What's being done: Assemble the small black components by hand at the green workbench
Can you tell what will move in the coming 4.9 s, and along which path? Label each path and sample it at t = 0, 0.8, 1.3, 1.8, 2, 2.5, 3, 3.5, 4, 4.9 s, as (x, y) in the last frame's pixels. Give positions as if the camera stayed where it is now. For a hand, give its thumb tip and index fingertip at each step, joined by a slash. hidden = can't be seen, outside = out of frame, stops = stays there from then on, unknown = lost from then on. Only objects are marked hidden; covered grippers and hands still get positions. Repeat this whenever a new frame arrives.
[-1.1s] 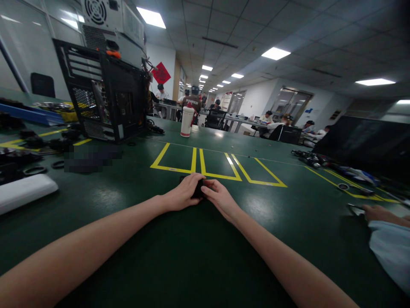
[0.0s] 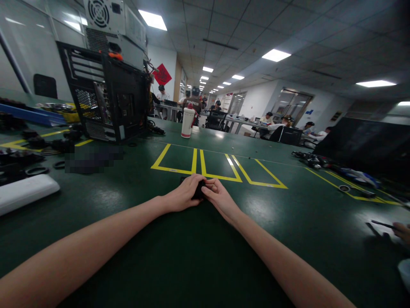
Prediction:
right hand: (205, 189)/(205, 183) (204, 189)/(202, 183) (200, 201)/(204, 189) (201, 199)/(202, 187) (203, 194)/(203, 188) (201, 199)/(204, 187) (202, 196)/(203, 186) (202, 193)/(203, 186) (203, 191)/(202, 185) (201, 199)/(203, 186)

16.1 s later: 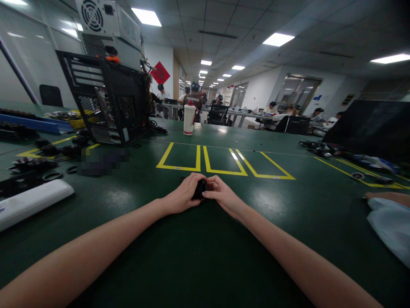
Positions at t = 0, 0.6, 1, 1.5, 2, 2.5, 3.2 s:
black cylindrical housing: (199, 190) (200, 190) (199, 190) (199, 189) (199, 190) (199, 189) (193, 184)
left hand: (201, 200)/(209, 180) (203, 201)/(209, 180) (202, 200)/(209, 180) (202, 199)/(209, 179) (202, 200)/(208, 179) (201, 200)/(208, 179) (199, 194)/(200, 174)
right hand: (205, 194)/(205, 183) (205, 196)/(205, 182) (206, 188)/(205, 182) (207, 185)/(205, 182) (205, 194)/(206, 183) (204, 195)/(206, 183) (205, 191)/(207, 179)

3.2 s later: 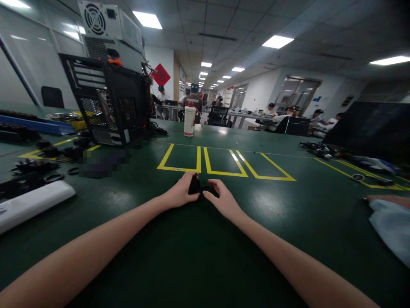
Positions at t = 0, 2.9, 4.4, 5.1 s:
black cylindrical housing: (194, 186) (125, 233) (204, 183) (202, 183)
small black ring: (208, 190) (216, 184) (210, 181) (208, 182)
left hand: (200, 195)/(201, 175) (128, 241)/(139, 222) (211, 196)/(213, 171) (211, 195)/(212, 172)
right hand: (205, 192)/(208, 181) (213, 186)/(211, 182) (210, 182)/(210, 175) (210, 181)/(208, 177)

